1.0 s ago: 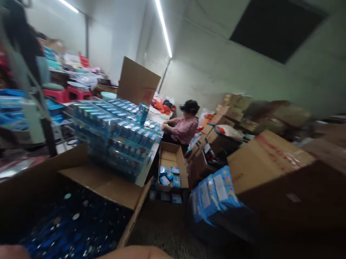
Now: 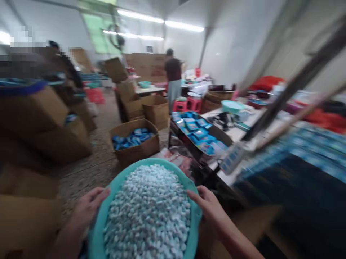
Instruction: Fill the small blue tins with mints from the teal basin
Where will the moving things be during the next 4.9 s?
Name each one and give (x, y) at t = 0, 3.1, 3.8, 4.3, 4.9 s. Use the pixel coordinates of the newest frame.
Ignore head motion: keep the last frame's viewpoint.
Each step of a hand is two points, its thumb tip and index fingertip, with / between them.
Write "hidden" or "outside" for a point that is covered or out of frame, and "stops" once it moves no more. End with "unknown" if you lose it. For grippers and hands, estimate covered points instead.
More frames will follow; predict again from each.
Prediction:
teal basin of mints: (147, 214) (98, 94) (93, 90) (96, 86) (102, 81)
left hand: (114, 185)/(110, 192) (89, 91)/(89, 94) (87, 88)/(87, 90) (90, 83)/(90, 85) (99, 78)/(99, 79)
right hand: (185, 189)/(187, 192) (106, 92)/(109, 95) (100, 87)/(103, 91) (102, 85)/(104, 88) (107, 80)/(109, 83)

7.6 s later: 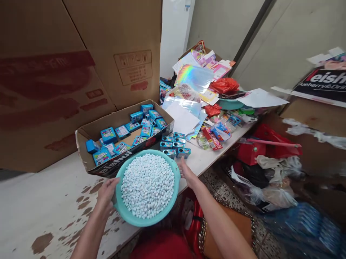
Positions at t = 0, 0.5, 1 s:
teal basin of mints: (148, 187) (145, 189) (155, 186)
left hand: (120, 179)/(117, 179) (112, 194)/(112, 197) (111, 187)/(116, 190)
right hand: (184, 155)/(174, 162) (217, 156)/(193, 150) (192, 152)/(173, 153)

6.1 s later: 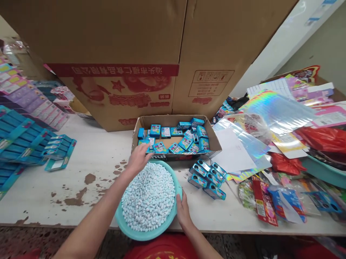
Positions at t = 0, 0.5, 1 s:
small blue mint tin: (159, 148) (163, 144) (159, 171)
left hand: (151, 154)/(149, 146) (161, 140)/(156, 140) (149, 173)/(146, 166)
right hand: (178, 194)/(178, 189) (199, 201)/(197, 197) (175, 182)/(175, 174)

